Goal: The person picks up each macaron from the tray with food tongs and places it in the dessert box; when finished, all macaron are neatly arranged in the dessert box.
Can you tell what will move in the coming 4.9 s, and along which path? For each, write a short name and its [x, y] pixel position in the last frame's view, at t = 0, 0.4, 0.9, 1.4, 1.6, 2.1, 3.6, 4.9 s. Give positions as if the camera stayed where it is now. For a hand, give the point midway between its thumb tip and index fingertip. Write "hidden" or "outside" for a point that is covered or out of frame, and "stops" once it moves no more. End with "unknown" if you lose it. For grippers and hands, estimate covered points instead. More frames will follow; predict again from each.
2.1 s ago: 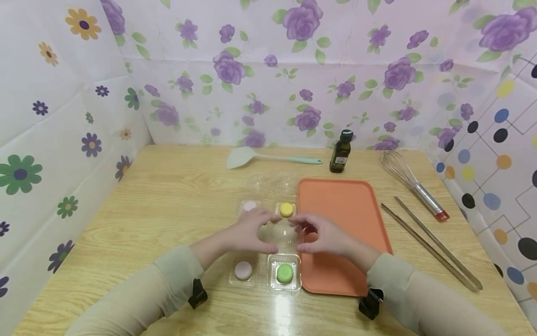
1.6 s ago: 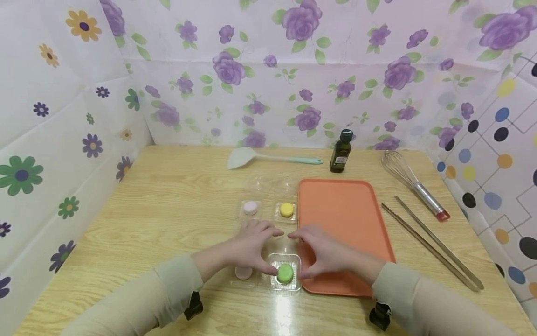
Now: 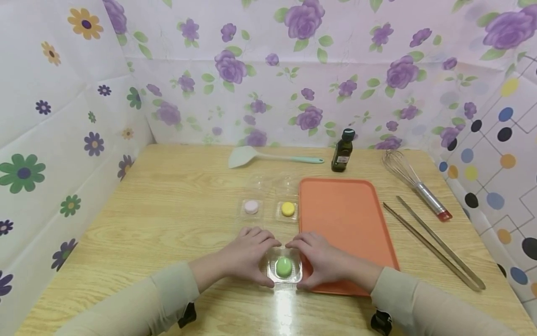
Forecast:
clear plastic dessert box lid: hidden hidden hidden hidden hidden [249, 235] [249, 221] [250, 225]
left hand: [274, 261] [273, 260] [276, 261] [270, 248] [262, 242] [240, 227] [242, 220] [243, 224]
right hand: [288, 264] [288, 261] [287, 262] [282, 246] [275, 240] [259, 230] [256, 216] [258, 212]

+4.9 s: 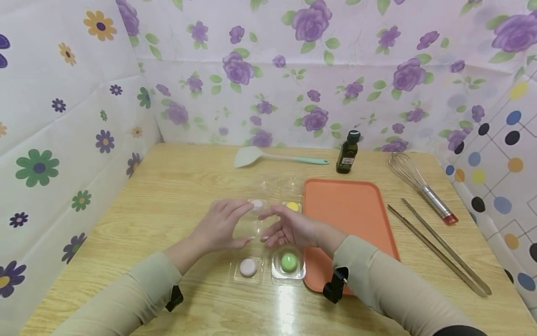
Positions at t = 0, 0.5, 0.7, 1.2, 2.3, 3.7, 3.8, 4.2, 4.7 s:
clear plastic dessert box lid: [254, 224] [255, 226] [257, 228] [256, 233] [248, 264] [249, 260] stops
left hand: [248, 222] [251, 224] [252, 225] [252, 231] [240, 259] [242, 256] [241, 256] [241, 250] [260, 220]
right hand: [262, 211] [262, 217] [261, 221] [260, 230] [252, 259] [254, 258] [254, 255] [270, 236] [289, 220]

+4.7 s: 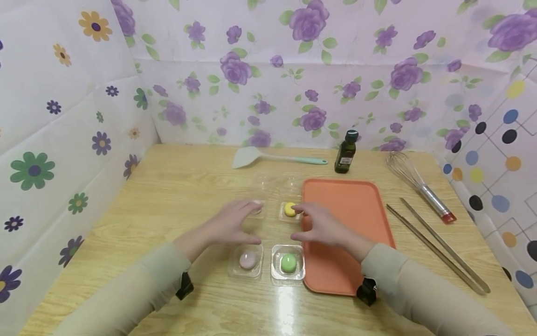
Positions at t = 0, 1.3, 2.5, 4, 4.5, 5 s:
left hand: [259, 221] [278, 179] [281, 173] [284, 183] stops
right hand: [288, 220] [300, 181] [297, 175] [297, 176] [297, 179] [297, 183]

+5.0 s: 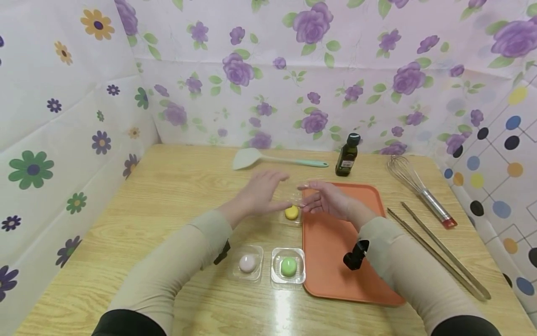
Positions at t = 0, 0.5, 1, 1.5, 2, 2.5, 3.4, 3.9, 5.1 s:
clear plastic dessert box lid: [292, 192] [293, 195] [293, 198] [292, 205] stops
left hand: [287, 189] [290, 192] [290, 197] [287, 203] [285, 207] [284, 207] [284, 203] [260, 184] [258, 177]
right hand: [298, 185] [299, 189] [298, 193] [294, 203] [293, 209] [292, 209] [294, 205] [282, 185] [269, 176]

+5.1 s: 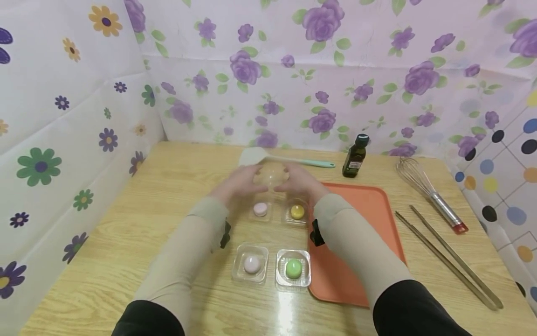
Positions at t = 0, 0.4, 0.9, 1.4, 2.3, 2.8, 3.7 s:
clear plastic dessert box lid: [271, 176] [271, 176] [267, 179] [264, 182] [264, 186] [262, 190] [259, 204]
left hand: [264, 177] [263, 175] [259, 180] [257, 179] [259, 181] [261, 186] [254, 201]
right hand: [275, 176] [277, 179] [274, 179] [271, 170] [267, 182] [264, 188] [261, 204]

